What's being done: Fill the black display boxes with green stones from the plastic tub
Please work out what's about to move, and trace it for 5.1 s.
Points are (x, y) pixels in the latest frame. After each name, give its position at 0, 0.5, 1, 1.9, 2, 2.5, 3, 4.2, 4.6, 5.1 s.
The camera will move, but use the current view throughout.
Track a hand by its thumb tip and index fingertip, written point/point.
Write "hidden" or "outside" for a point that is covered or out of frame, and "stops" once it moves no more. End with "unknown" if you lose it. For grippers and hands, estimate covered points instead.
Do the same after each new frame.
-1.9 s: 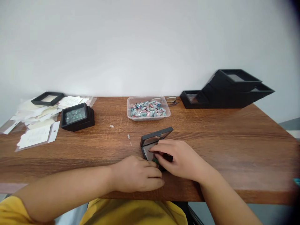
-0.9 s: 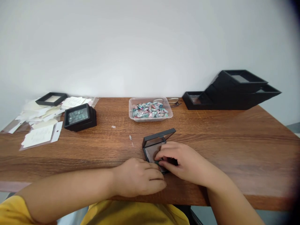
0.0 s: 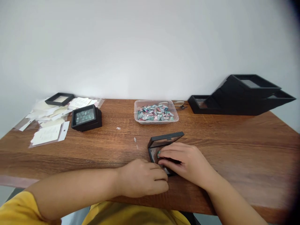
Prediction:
small green nail-shaped stone: (159, 154) (159, 151) (159, 152) (152, 152) stops
left hand: (161, 184)/(161, 184) (161, 184)/(162, 184) (161, 182)/(162, 184) (165, 204)/(164, 201) (162, 206)/(162, 203) (145, 106)/(151, 102) (144, 113)/(149, 111) (145, 109)/(153, 97) (148, 119)/(152, 113) (149, 114)/(154, 110)
right hand: (160, 159)/(159, 159) (162, 153)/(158, 151) (163, 155)/(156, 152) (163, 156)/(158, 155) (174, 156)/(168, 154) (185, 95)/(186, 98) (169, 114)/(167, 114) (165, 107)/(163, 106) (162, 111)/(159, 109) (163, 109)/(160, 108)

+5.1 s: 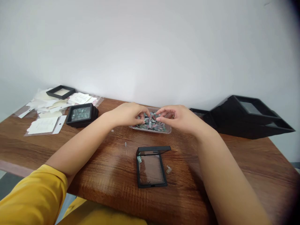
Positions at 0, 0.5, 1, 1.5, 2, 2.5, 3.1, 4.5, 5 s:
dark green pointed glossy stone: hidden hidden (154, 110) (162, 102) (167, 104) (179, 116) (176, 125) hidden hidden
left hand: (143, 122)/(149, 118) (148, 116)/(154, 106) (154, 114)/(154, 102) (155, 107)/(155, 103) (164, 111)/(160, 108) (177, 132)/(169, 130) unknown
right hand: (157, 119)/(155, 117) (154, 117)/(153, 117) (155, 113)/(153, 111) (162, 104)/(163, 106) (170, 103)/(168, 107) (182, 118)/(178, 117) (171, 132)/(185, 118) unknown

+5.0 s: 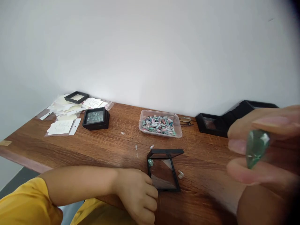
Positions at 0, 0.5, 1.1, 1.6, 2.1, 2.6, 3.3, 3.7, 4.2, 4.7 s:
dark green pointed glossy stone: hidden (200, 152) (162, 171) (159, 166) (158, 167) (157, 164) stops
green oval glossy stone: hidden hidden hidden hidden hidden hidden hidden hidden (150, 130) (162, 116)
left hand: outside/(142, 210) outside/(160, 223) outside/(164, 222) (158, 224)/(165, 222) (158, 224)/(165, 222) (158, 224)/(162, 222) (157, 224)/(163, 221) (155, 222)/(165, 219) (153, 216)/(166, 216) (153, 215)/(166, 216)

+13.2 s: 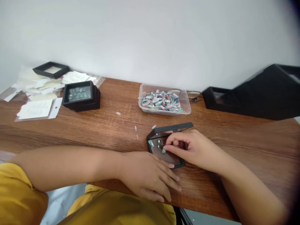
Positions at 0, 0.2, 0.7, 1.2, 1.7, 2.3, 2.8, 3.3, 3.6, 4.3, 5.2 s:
open black hinged display box: (166, 147) (166, 147) (166, 147) (166, 147) (166, 147) (166, 147) (166, 147) (166, 147) (159, 153) (157, 151) (157, 151)
green oval glossy stone: (164, 150) (164, 150) (163, 145) (162, 145) (162, 145) (162, 143) (157, 143) stops
slim pale green stone: hidden hidden hidden hidden hidden hidden hidden hidden (159, 104) (175, 81) hidden
left hand: (164, 204)/(169, 200) (164, 204)/(169, 200) (163, 204)/(167, 204) (164, 204)/(166, 202) (164, 203)/(165, 202) (164, 202)/(165, 202) (163, 202)/(165, 200) (167, 203)/(170, 196) (161, 199)/(160, 192) (160, 199)/(163, 193) (162, 200)/(160, 192)
right hand: (165, 148)/(170, 151) (167, 152)/(167, 149) (164, 150)/(161, 140) (160, 150)/(156, 140) (161, 149)/(156, 139) (166, 146)/(162, 142) (188, 145)/(182, 141) (163, 104)/(165, 101) (159, 106)/(160, 105) (174, 85)/(180, 89) (163, 97)/(168, 96)

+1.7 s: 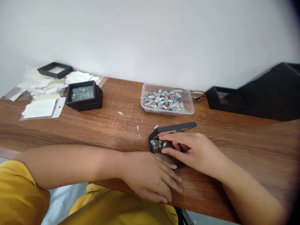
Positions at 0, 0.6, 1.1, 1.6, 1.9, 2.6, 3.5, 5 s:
open black hinged display box: (169, 147) (169, 147) (169, 147) (169, 147) (161, 152) (159, 150) stops
green oval glossy stone: (165, 144) (164, 143) (159, 142) stops
slim pale green stone: hidden hidden hidden hidden (160, 104) (177, 80) hidden hidden
left hand: (166, 204)/(167, 202) (166, 202)/(167, 202) (165, 202)/(167, 200) (169, 203)/(172, 196) (163, 199)/(161, 192) (162, 199)/(165, 193) (164, 200)/(161, 192) (164, 193)/(166, 188)
right hand: (163, 149)/(158, 139) (167, 146)/(164, 142) (191, 144)/(185, 141) (166, 103)/(167, 101) (161, 105)/(162, 104) (176, 84)/(183, 88) (165, 96)/(170, 95) unknown

